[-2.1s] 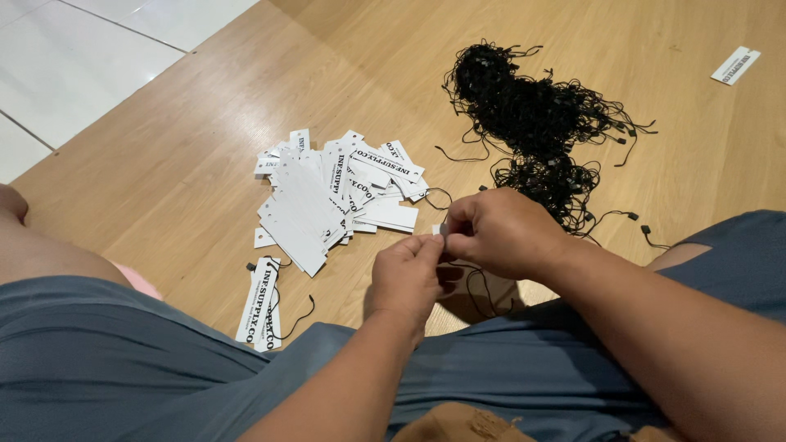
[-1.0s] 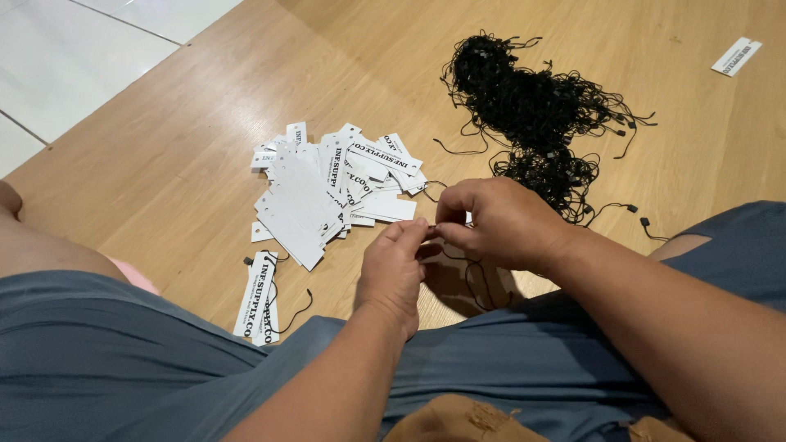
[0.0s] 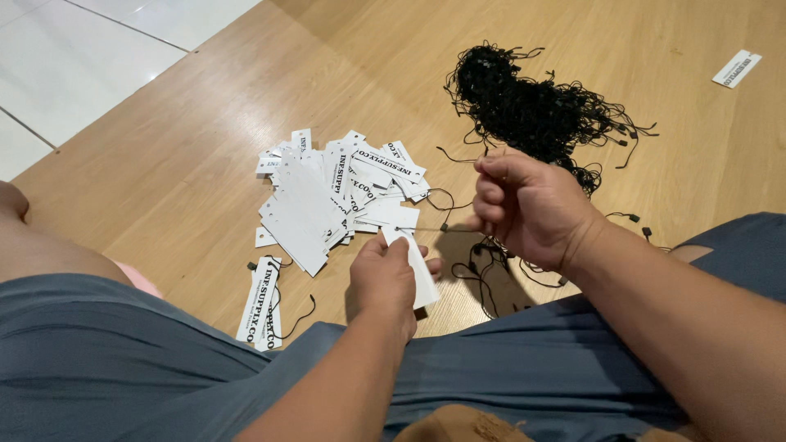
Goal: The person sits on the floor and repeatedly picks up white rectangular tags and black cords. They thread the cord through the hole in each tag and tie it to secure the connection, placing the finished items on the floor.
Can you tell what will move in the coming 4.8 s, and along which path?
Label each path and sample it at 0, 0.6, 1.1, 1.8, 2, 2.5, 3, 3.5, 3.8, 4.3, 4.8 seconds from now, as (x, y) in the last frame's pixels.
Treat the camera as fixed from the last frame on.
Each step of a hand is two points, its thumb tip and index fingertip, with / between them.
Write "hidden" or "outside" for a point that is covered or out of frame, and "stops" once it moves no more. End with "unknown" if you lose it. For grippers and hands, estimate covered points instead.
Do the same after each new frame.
white rectangular tag: (415, 268) (427, 270) (427, 282) (437, 284) (438, 281) (445, 291) (443, 279) (433, 279) (442, 273) (470, 286) (457, 285)
black cord with clasp: (432, 230) (438, 232) (443, 239) (436, 240) (440, 239) (441, 246) (438, 240) (439, 239) (440, 238) stops
left hand: (402, 245)/(403, 242) (414, 249)/(418, 233) (450, 228)/(441, 232) (425, 225)/(439, 230) (435, 223)/(446, 233) (435, 237)/(432, 236) (433, 214)/(448, 219) (441, 227)/(455, 243) (433, 231)/(446, 244) (438, 220)/(448, 236) (425, 208)/(445, 223)
right hand: (482, 162)/(479, 164) (449, 242)/(450, 243) (444, 260)/(440, 262) (440, 251)/(443, 257) (445, 249)/(449, 253) (445, 251)/(454, 255) (431, 242)/(444, 251) (436, 249)/(438, 250) (444, 246)/(447, 245) (433, 249)/(435, 253) (444, 209)/(444, 211)

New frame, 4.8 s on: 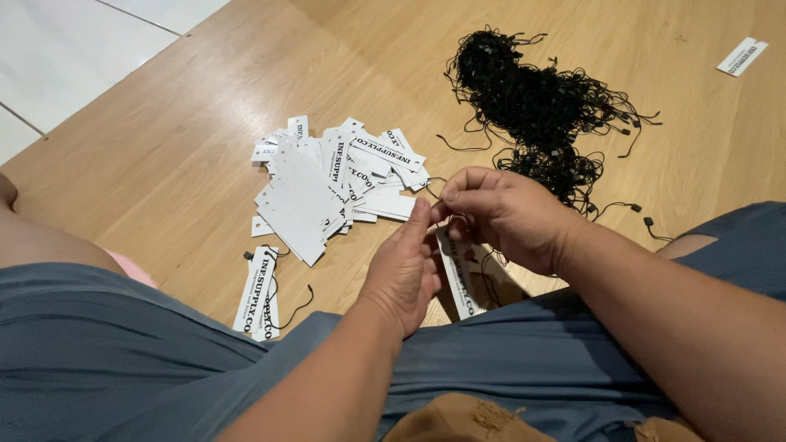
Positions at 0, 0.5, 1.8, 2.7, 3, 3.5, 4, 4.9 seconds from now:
white rectangular tag: (457, 275) (428, 270) (438, 278) (438, 243) (440, 258) (440, 239) (435, 250) (437, 241)
black cord with clasp: (438, 221) (433, 211) (439, 231) (447, 229) (440, 218) (433, 202) (436, 213) (437, 214)
left hand: (425, 196)/(446, 212) (432, 214)/(427, 216) (441, 220)/(435, 235) (426, 211)/(447, 212) (438, 223)/(437, 225) (427, 208)/(435, 215) (447, 221)/(435, 224) (444, 224)/(427, 222)
right hand: (445, 198)/(444, 200) (445, 211)/(453, 212) (440, 239)/(437, 240) (451, 229)/(449, 233) (436, 234)/(442, 238) (445, 216)/(446, 217) (439, 226)/(449, 231) (441, 226)/(449, 229)

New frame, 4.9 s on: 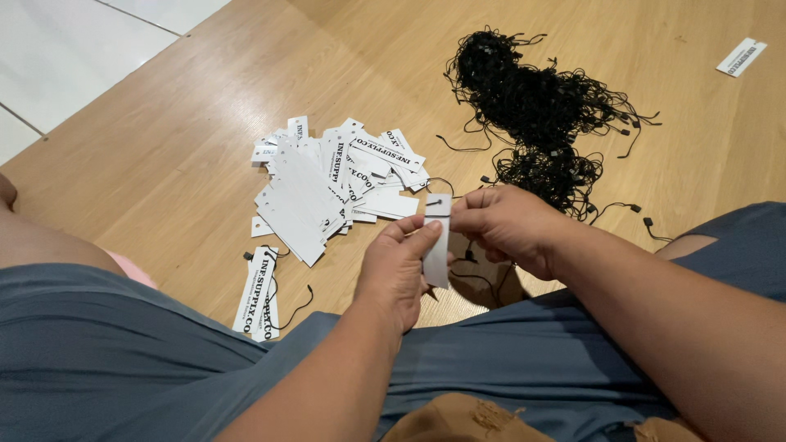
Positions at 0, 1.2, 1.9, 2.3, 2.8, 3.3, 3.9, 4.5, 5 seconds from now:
white rectangular tag: (436, 241) (441, 250) (434, 258) (457, 247) (408, 229) hidden hidden (263, 263) (263, 263)
black cord with clasp: (436, 214) (443, 218) (433, 223) (453, 222) (407, 229) hidden hidden (263, 238) (263, 238)
white rectangular tag: hidden hidden hidden hidden hidden (293, 215) (293, 216) (414, 232) (444, 281)
left hand: (443, 224)/(426, 222) (441, 214)/(441, 227) (429, 228)/(420, 226) (449, 230)/(453, 220) (424, 239)/(404, 212) (306, 238)/(274, 224) (294, 255)/(282, 237) (401, 235)/(409, 213) (422, 252)/(438, 235)
right hand: (440, 226)/(449, 229) (448, 232)/(455, 241) (451, 233)/(453, 240) (449, 240)/(452, 244) (441, 236)/(438, 233) (444, 250)/(441, 247) (450, 244)/(445, 240) (470, 207)/(467, 190) (462, 206)/(469, 209)

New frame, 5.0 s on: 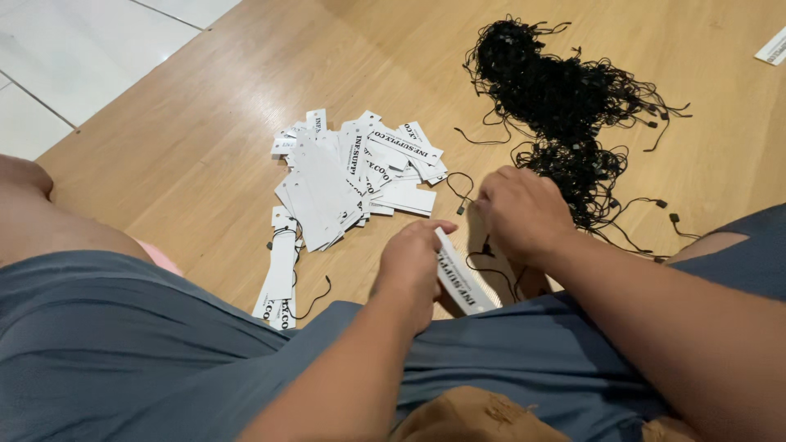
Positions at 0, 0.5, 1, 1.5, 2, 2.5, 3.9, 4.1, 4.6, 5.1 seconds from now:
white rectangular tag: (461, 275) (455, 265) (436, 296) (438, 284) (437, 289) (443, 277) (464, 229) (498, 253) (442, 253) (436, 254)
black cord with clasp: (464, 194) (465, 193) (465, 192) (443, 205) (444, 213) (451, 223) (479, 187) (471, 200) (445, 210) (445, 215)
left hand: (439, 245)/(455, 229) (436, 239)/(437, 219) (456, 207)/(457, 221) (453, 213)/(456, 221) (446, 217)/(446, 221) (447, 219)/(450, 221) (447, 234)/(441, 228) (495, 242)/(483, 248) (442, 223)/(442, 217) (439, 216)/(434, 216)
right hand: (480, 200)/(487, 203) (480, 209)/(489, 213) (457, 202)/(457, 186) (448, 212)/(439, 197) (457, 216)/(435, 211) (457, 218)/(467, 225) (488, 189)/(487, 189) (482, 198)/(479, 195) (452, 205)/(459, 209) (453, 213)/(460, 220)

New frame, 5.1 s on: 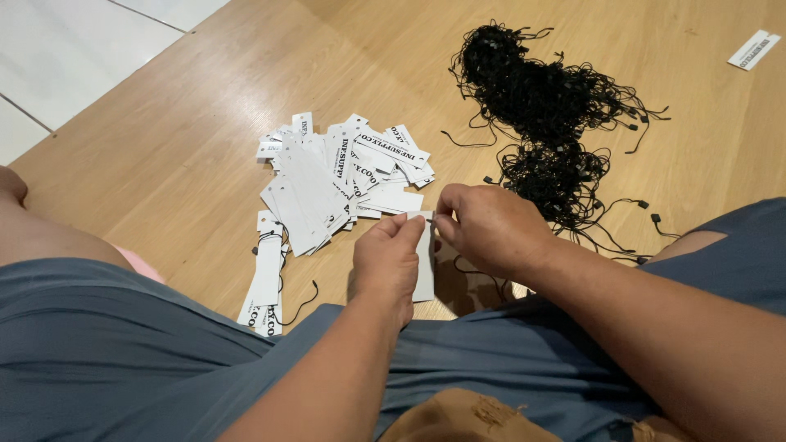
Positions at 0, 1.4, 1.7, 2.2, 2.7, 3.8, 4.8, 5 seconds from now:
white rectangular tag: (422, 258) (430, 259) (433, 250) (454, 265) (454, 266) (412, 261) (426, 255) (427, 260)
left hand: (425, 219)/(420, 220) (441, 218)/(438, 215) (446, 219)/(444, 216) (437, 226)/(435, 218) (436, 235)/(417, 213) (401, 220)/(407, 229) (415, 210)/(431, 217) (431, 210)/(456, 216)
right hand: (439, 216)/(446, 223) (446, 228)/(458, 243) (444, 228)/(457, 245) (439, 217)/(453, 235) (433, 226)/(440, 232) (480, 161)/(479, 162) (435, 229)/(440, 230) (434, 238)/(434, 241)

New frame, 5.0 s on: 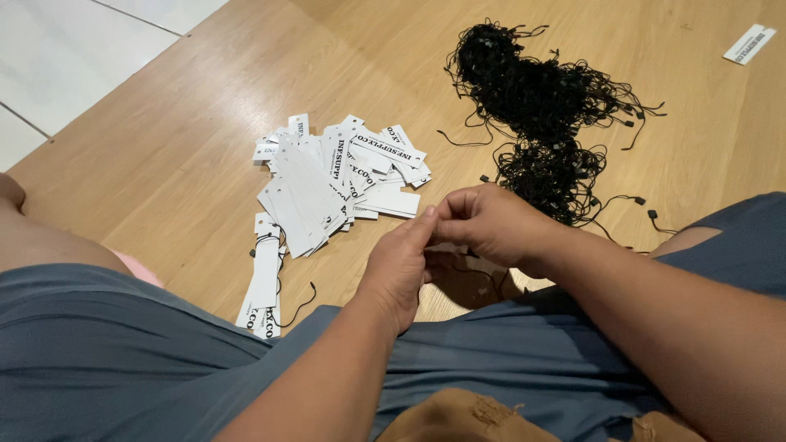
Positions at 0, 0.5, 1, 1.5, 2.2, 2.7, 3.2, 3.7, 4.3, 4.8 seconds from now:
white rectangular tag: (423, 260) (426, 269) (422, 261) (428, 285) (426, 260) (464, 275) (474, 235) (483, 203) (466, 242) (452, 232)
black cord with clasp: (428, 218) (428, 221) (428, 224) (425, 220) (427, 222) (465, 214) (464, 189) (462, 165) (461, 201) (455, 204)
left hand: (426, 210)/(452, 215) (425, 211)/(440, 218) (427, 214)/(426, 233) (446, 202)/(466, 214) (411, 212)/(429, 228) (465, 184)/(486, 225) (490, 176)/(498, 202) (465, 168)/(476, 187) (464, 198)/(476, 220) (455, 174)/(462, 206)
right hand: (430, 238)/(430, 241) (423, 247)/(429, 248) (431, 235)/(434, 240) (424, 238)/(431, 238) (435, 233)/(439, 233) (460, 243)/(472, 245) (474, 216)/(483, 224) (480, 177)/(495, 192) (465, 212)/(475, 221) (450, 203)/(474, 214)

